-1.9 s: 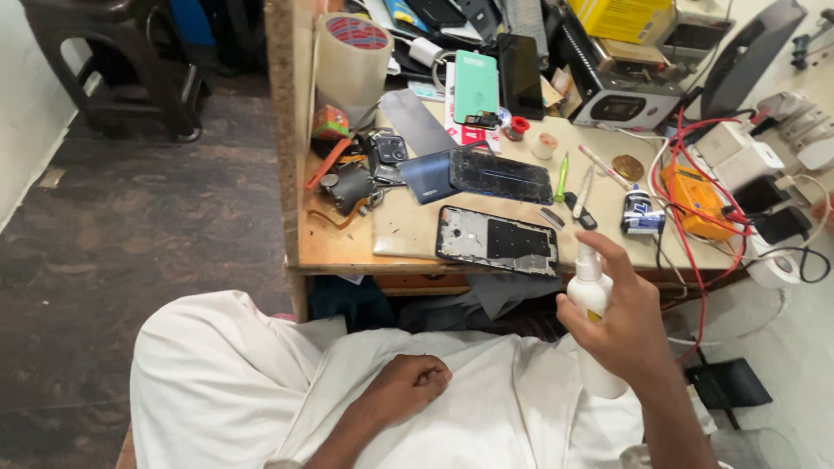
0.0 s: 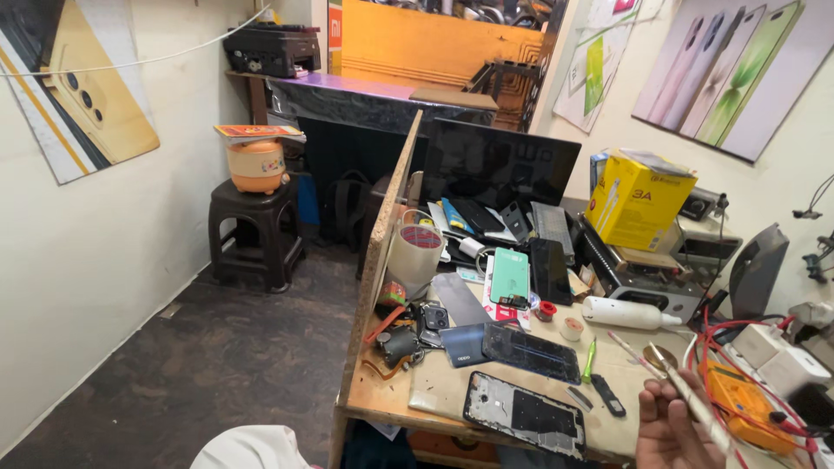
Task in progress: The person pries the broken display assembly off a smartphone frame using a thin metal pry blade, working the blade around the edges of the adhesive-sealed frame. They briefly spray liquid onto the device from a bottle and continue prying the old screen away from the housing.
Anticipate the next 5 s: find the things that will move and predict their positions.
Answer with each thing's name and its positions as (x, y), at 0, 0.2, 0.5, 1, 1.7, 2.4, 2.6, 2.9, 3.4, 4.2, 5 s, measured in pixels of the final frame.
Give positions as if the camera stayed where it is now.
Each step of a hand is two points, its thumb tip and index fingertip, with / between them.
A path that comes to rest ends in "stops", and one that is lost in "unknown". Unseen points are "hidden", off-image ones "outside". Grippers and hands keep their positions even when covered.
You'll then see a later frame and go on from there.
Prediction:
metal tweezers with wrapped handle: (693, 401) (693, 406) (662, 421) (614, 445) outside outside outside outside outside outside outside
right hand: (678, 394)/(682, 369) (690, 402)/(674, 393) (658, 410)/(640, 400) (584, 428)/(603, 411) (563, 446)/(597, 418) (537, 458)/(561, 435) (536, 461)/(556, 438) outside/(589, 441) outside/(621, 451) outside/(613, 448) outside/(618, 455)

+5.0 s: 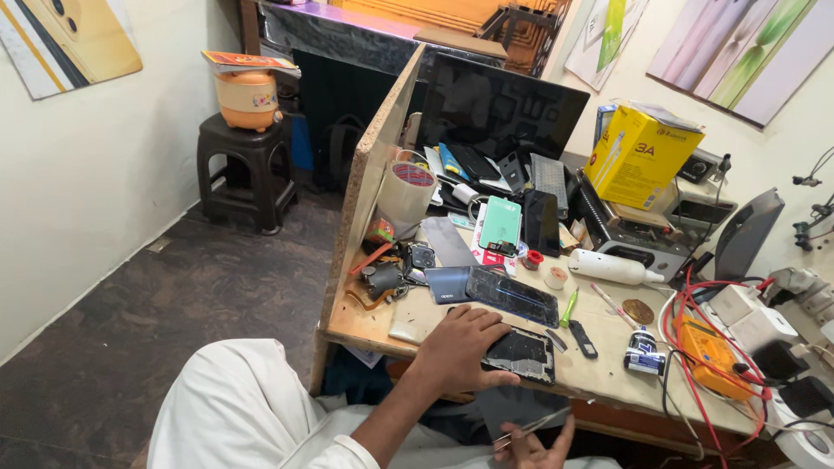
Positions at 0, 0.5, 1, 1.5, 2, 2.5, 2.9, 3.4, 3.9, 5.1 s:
metal tweezers with wrapped handle: (534, 426) (536, 417) (534, 418) (576, 415) (641, 430) outside (654, 447) (658, 437) (639, 429) (631, 438)
black and silver smartphone frame: (503, 349) (503, 350) (503, 349) (508, 355) (500, 373) (500, 381) stops
left hand: (521, 387)/(508, 325) (519, 388)/(506, 327) (523, 387)/(508, 325) (522, 390)/(505, 333) (501, 418)/(498, 335) (499, 433)/(501, 352) (501, 431)/(508, 349) (509, 428)/(516, 350) (508, 431)/(514, 381) (512, 433)/(515, 380)
right hand: (518, 407)/(582, 397) (513, 409)/(573, 381) (512, 398)/(520, 376) (539, 411)/(562, 389) (598, 432)/(718, 427) outside/(663, 465) (612, 441)/(729, 440) (621, 432)/(737, 423) (601, 434)/(705, 403) (590, 433)/(703, 426)

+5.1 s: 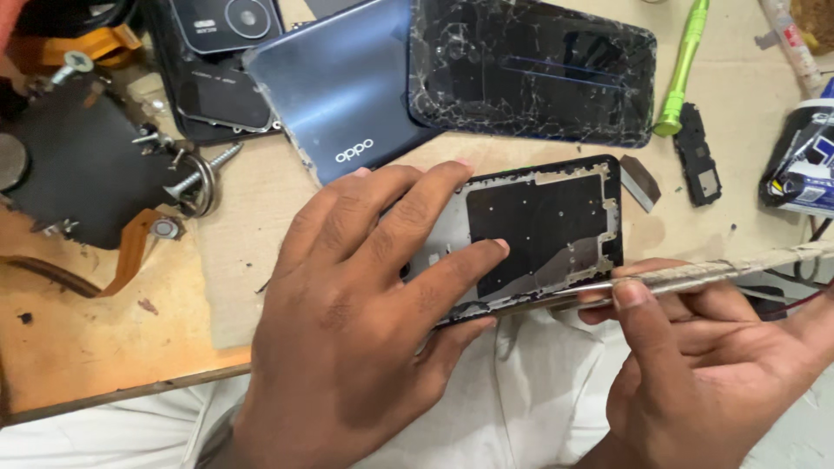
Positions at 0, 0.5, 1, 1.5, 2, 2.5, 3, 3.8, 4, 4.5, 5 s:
metal tweezers with wrapped handle: (684, 276) (670, 279) (656, 287) (643, 284) (626, 307) (620, 323) (620, 327) (610, 342) (612, 345) (606, 346) (606, 349)
left hand: (487, 339)/(493, 251) (483, 338)/(491, 255) (480, 340)/(489, 252) (502, 336)/(492, 243) (498, 334)/(492, 241) (500, 327)/(492, 239) (502, 328)/(494, 237) stops
right hand: (617, 286)/(827, 245) (602, 286)/(806, 247) (616, 293)/(778, 264) (655, 300)/(691, 270) (635, 316)/(648, 291) (629, 344)/(626, 302) (602, 330)/(625, 302) (580, 345)/(604, 312) (590, 343)/(600, 313) (585, 348)/(590, 308) (573, 352)/(586, 309)

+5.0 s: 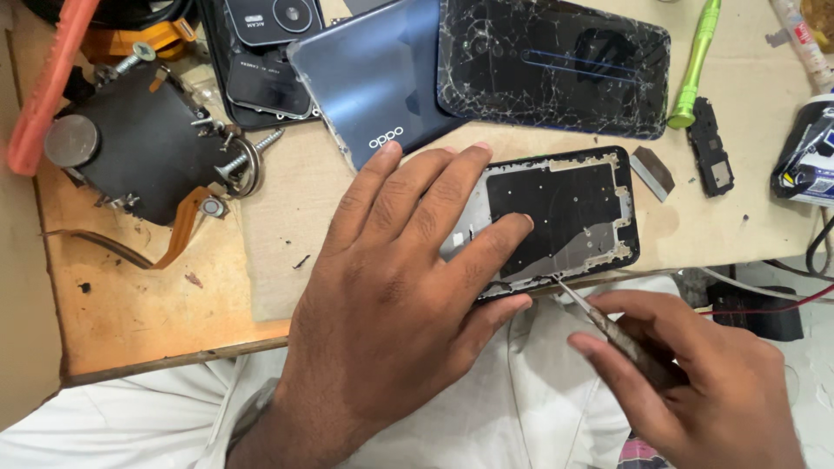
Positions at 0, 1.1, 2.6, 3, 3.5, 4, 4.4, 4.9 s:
metal tweezers with wrapped handle: (623, 339) (623, 321) (619, 318) (617, 320) (600, 328) (607, 332) (604, 332) (597, 339)
right hand: (590, 342)/(602, 299) (599, 322)/(611, 293) (589, 311)/(600, 292) (591, 309)/(599, 293) (569, 309)/(578, 291) (569, 306)/(580, 286) (565, 314)/(584, 291) (560, 316)/(580, 293)

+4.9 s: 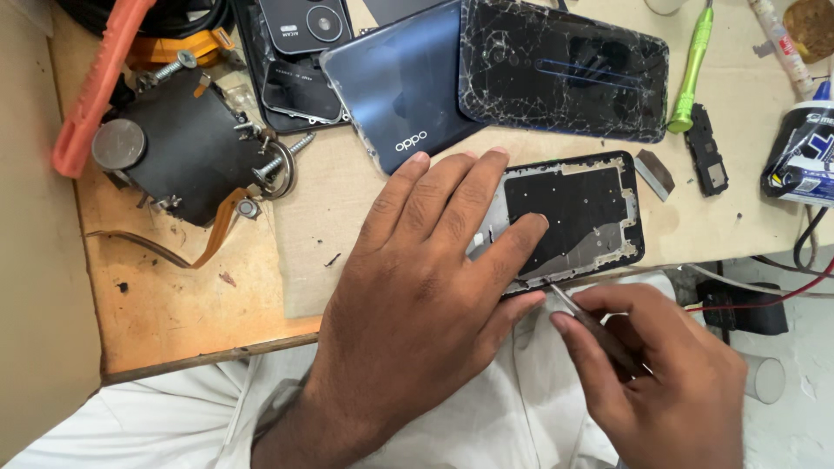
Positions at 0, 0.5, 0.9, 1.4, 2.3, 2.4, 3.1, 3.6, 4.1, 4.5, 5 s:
metal tweezers with wrapped handle: (605, 337) (609, 336) (609, 331) (601, 325) (594, 327) (594, 330) (594, 323) (596, 328) (599, 328) (593, 336) (592, 340)
left hand: (547, 304)/(531, 219) (540, 305)/(532, 218) (541, 306)/(532, 216) (540, 304)/(532, 214) (532, 307)/(529, 213) (531, 308)/(528, 212) (534, 306)/(530, 209) (535, 305)/(528, 210) (536, 307)/(529, 211) stops
right hand: (568, 316)/(586, 293) (569, 318)/(578, 293) (567, 313)/(583, 296) (570, 312)/(580, 293) (562, 313)/(571, 291) (555, 318)/(574, 293) (565, 313)/(572, 290) (559, 320)/(576, 288) (561, 319)/(580, 296) (554, 326)/(569, 293) (551, 327)/(568, 293)

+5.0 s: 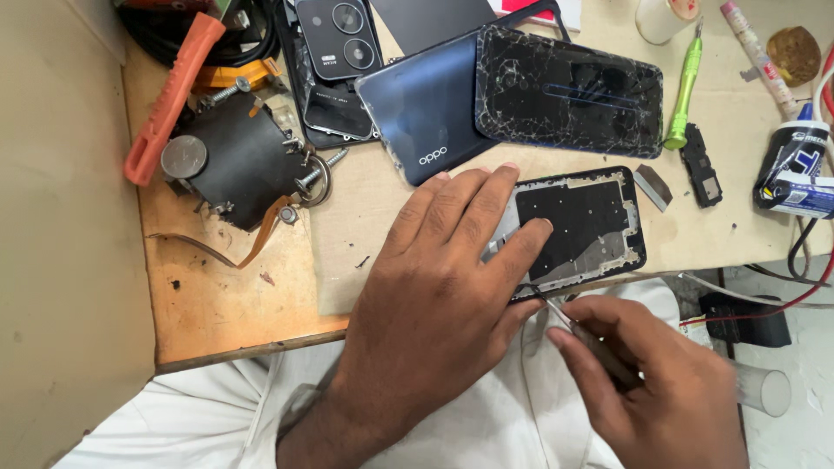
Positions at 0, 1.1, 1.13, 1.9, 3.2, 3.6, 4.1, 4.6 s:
metal tweezers with wrapped handle: (599, 348) (607, 319) (600, 308) (581, 297) (603, 304) (620, 307) (618, 327) (603, 325)
black and silver smartphone frame: (520, 238) (548, 217) (548, 217) (548, 217) (551, 220) stops
left hand: (539, 316)/(537, 224) (610, 406)/(631, 271) (623, 437)/(652, 301) (601, 456)/(604, 330) (485, 319)/(500, 182) (486, 317)/(499, 185) (506, 329)/(504, 206) (595, 438)/(574, 399)
right hand: (559, 336)/(575, 303) (580, 308)/(591, 278) (578, 310)/(591, 278) (557, 294)/(569, 266) (562, 294)/(577, 272) (579, 292)/(595, 268) (581, 317)/(584, 289) (618, 330)/(594, 318)

